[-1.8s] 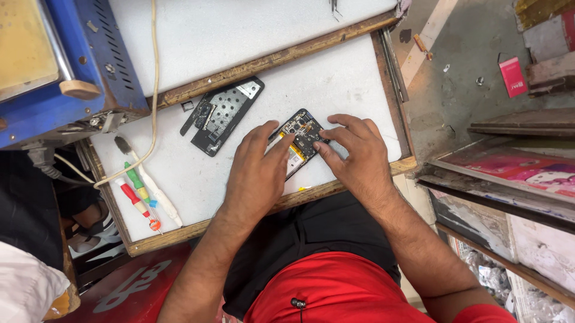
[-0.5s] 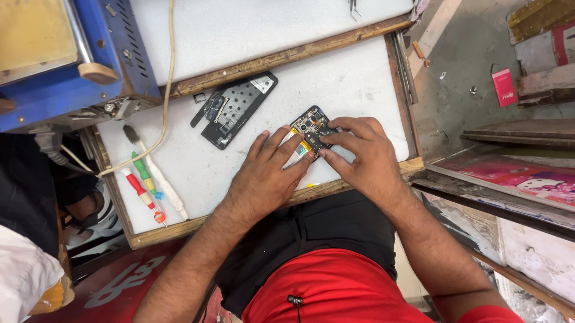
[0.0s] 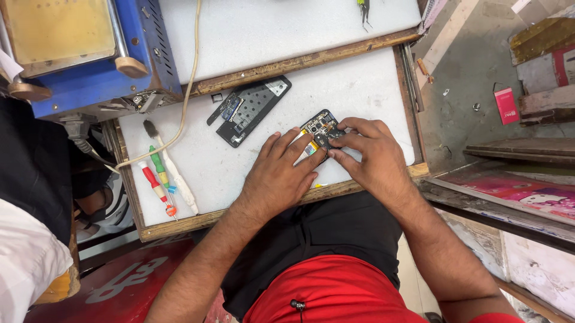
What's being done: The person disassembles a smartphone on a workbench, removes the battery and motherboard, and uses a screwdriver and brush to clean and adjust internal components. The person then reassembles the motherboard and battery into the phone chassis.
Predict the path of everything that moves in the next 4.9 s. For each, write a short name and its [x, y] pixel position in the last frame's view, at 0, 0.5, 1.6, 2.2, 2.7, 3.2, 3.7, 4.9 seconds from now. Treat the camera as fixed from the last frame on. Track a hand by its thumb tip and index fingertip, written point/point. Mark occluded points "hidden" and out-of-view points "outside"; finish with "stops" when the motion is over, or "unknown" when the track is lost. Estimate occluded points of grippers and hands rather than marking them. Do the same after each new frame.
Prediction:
left hand: [316, 176]/[322, 151] [227, 154]/[215, 144] [308, 150]/[298, 125] [325, 151]/[311, 125] [325, 151]/[311, 124] [312, 150]/[308, 129] [303, 152]/[308, 130] [153, 174]/[136, 170]
right hand: [333, 155]/[333, 140] [334, 148]/[335, 138] [333, 152]/[331, 124] [331, 151]/[334, 122] [334, 152]/[336, 133] [338, 162]/[337, 139] [331, 167]/[334, 139] [314, 171]/[320, 132]

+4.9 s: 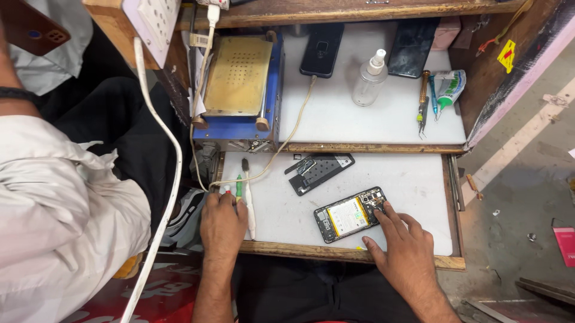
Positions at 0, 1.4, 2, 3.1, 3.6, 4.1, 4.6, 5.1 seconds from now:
red precision screwdriver with white cap: [226, 192] [236, 213] [245, 204] [265, 206] [378, 218] [379, 219] [386, 224] [392, 230]
left hand: [242, 204]/[231, 198] [238, 218]/[234, 207] [247, 216]/[239, 195] [280, 209]/[262, 198] [387, 229]/[375, 205] [389, 229]/[378, 208] [389, 231]/[395, 219] [388, 244]/[398, 239]
right hand: [367, 241]/[379, 209] [385, 239]/[382, 218] [375, 239]/[376, 215] [381, 231]/[375, 210] [388, 224]/[379, 214] [389, 225]/[380, 214] [388, 228]/[382, 213] [388, 232]/[384, 216]

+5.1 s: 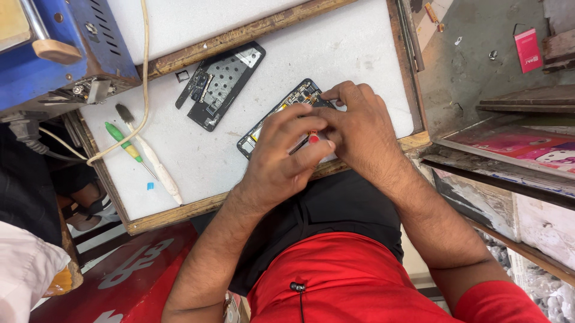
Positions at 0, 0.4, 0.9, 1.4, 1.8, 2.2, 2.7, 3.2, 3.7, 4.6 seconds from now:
red precision screwdriver with white cap: [314, 139] [316, 139] hidden hidden hidden hidden [266, 127] hidden hidden [289, 140]
left hand: [319, 150]/[324, 147] [321, 142]/[345, 137] [324, 143]/[343, 135] [321, 138]/[343, 127] [319, 135]/[337, 125] [328, 151]/[336, 131] [273, 132]/[252, 93] [298, 140]/[298, 109] [302, 143]/[304, 114] [292, 135]/[288, 107]
right hand: [323, 127]/[313, 110] [322, 125]/[315, 113] [326, 125]/[316, 114] [329, 130]/[317, 114] [330, 130]/[320, 111] [343, 120]/[331, 103] [330, 122]/[326, 105] [328, 120]/[325, 105] [328, 118]/[327, 103] [324, 125]/[325, 104]

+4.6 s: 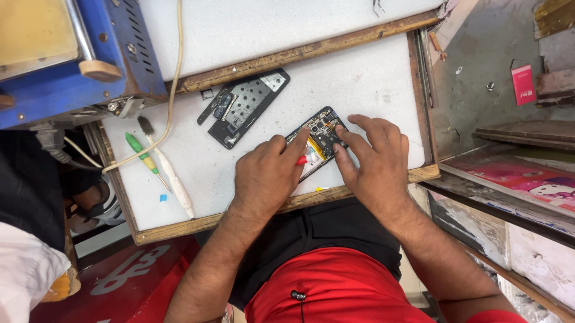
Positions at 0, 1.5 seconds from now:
red precision screwdriver with white cap: [302, 161] [221, 147]
left hand: [305, 155]/[304, 129] [231, 151]/[221, 133]
right hand: [337, 148]/[340, 129] [318, 166]/[319, 138]

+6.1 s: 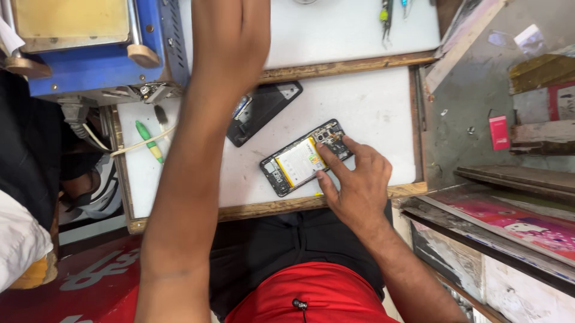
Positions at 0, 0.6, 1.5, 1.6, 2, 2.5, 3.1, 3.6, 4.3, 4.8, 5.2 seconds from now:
red precision screwdriver with white cap: hidden [225, 118] [253, 119] [272, 123] [284, 119] [283, 118] [215, 119] [209, 120] [301, 130] [326, 109] [293, 103]
left hand: [262, 8]/outside [245, 116]/[215, 98] [272, 120]/[241, 99] [289, 122]/[259, 99] [306, 114]/[274, 90] [305, 113]/[272, 90] [228, 117]/[177, 102] [224, 120]/[218, 110] [302, 137]/[297, 128] [326, 127]/[319, 123] [305, 119]/[304, 101]
right hand: [320, 172]/[321, 145] [323, 173]/[324, 149] [323, 172]/[326, 149] [323, 173]/[326, 149] [321, 172]/[325, 149] [322, 174]/[325, 152] [348, 169]/[352, 131] [341, 170]/[345, 135] [344, 163]/[346, 135] stops

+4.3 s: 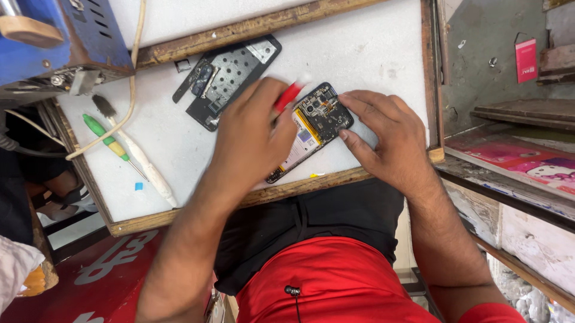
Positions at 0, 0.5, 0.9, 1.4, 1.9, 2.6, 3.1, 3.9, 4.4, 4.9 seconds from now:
red precision screwdriver with white cap: [286, 99] [316, 66] [270, 65] [316, 129] [335, 148] hidden hidden hidden [329, 145] [325, 143]
left hand: [287, 108]/[280, 97] [318, 89]/[308, 85] [288, 85]/[285, 60] [331, 138]/[321, 111] [337, 153]/[354, 148] [341, 152]/[360, 131] [340, 152]/[359, 131] [329, 151]/[353, 131] [340, 146]/[336, 121] [338, 144]/[332, 121]

